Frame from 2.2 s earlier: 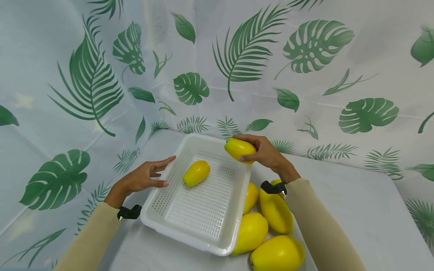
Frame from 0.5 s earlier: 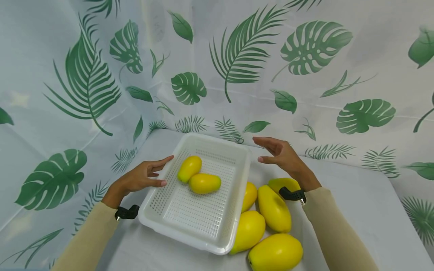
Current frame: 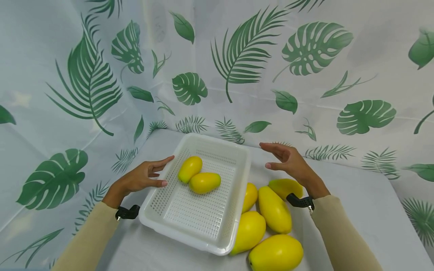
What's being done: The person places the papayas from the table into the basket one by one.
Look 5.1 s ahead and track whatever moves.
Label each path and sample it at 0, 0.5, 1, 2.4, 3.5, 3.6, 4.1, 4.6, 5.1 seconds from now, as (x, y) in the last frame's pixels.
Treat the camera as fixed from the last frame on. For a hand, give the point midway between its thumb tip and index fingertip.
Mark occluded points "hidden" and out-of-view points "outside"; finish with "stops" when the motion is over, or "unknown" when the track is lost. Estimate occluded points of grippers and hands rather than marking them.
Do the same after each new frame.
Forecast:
small yellow papaya: (285, 188) (285, 188) (285, 188) (286, 191) (287, 188) (287, 187) (285, 179) (279, 171) (270, 165)
right hand: (270, 155) (276, 160) (279, 169) (287, 184) (288, 182) (288, 181) (286, 173) (280, 166) (272, 160)

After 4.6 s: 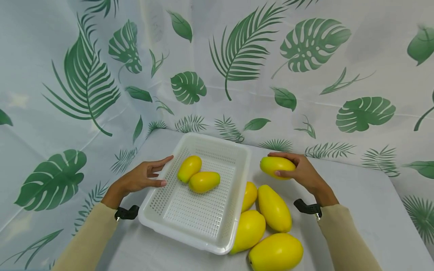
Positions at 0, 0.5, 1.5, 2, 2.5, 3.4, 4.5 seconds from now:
small yellow papaya: (278, 167) (270, 161) (251, 153) (245, 152) (240, 151) (229, 160) (218, 166)
right hand: (279, 163) (272, 157) (253, 151) (247, 149) (242, 148) (239, 147) (261, 155)

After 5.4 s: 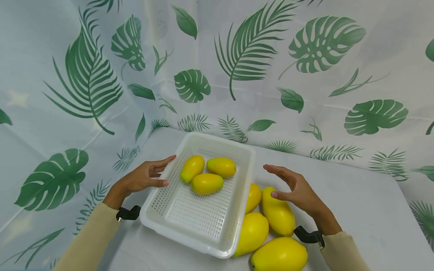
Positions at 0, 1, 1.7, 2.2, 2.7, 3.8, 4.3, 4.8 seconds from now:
large elongated yellow papaya: (279, 212) (279, 212) (279, 211) (280, 209) (285, 206) (285, 196) (278, 195) (267, 196)
right hand: (276, 180) (286, 196) (285, 200) (283, 203) (289, 199) (288, 192) (281, 193) (270, 194)

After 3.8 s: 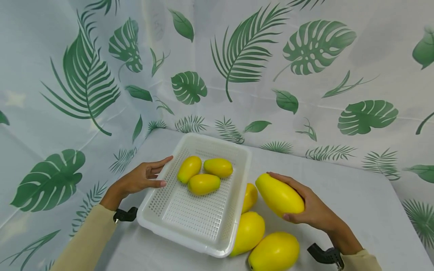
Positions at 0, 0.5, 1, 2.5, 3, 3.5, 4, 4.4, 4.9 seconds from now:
large elongated yellow papaya: (280, 196) (273, 195) (262, 196) (224, 206) (214, 211) (207, 213) (204, 216) (202, 220) (188, 204)
right hand: (283, 192) (276, 193) (266, 195) (228, 205) (217, 210) (211, 212) (207, 216) stops

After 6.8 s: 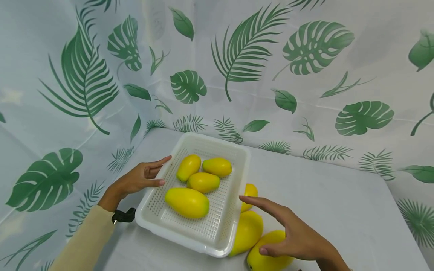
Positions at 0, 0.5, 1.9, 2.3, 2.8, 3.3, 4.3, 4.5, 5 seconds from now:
large plump yellow papaya: (271, 252) (271, 252) (275, 255) (273, 258) (273, 257) (274, 253) (271, 232) (268, 227) (257, 220)
right hand: (259, 220) (272, 227) (278, 242) (274, 253) (275, 250) (280, 243) (277, 223) (274, 218) (263, 212)

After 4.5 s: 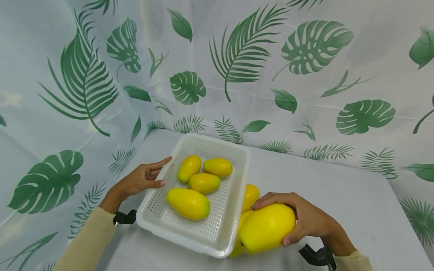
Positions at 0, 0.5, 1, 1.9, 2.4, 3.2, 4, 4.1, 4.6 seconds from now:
large plump yellow papaya: (267, 228) (256, 220) (240, 217) (224, 218) (218, 218) (211, 217) (205, 214) stops
right hand: (274, 219) (262, 212) (248, 210) (231, 212) (225, 213) (223, 213) (241, 205) (243, 206) (252, 212)

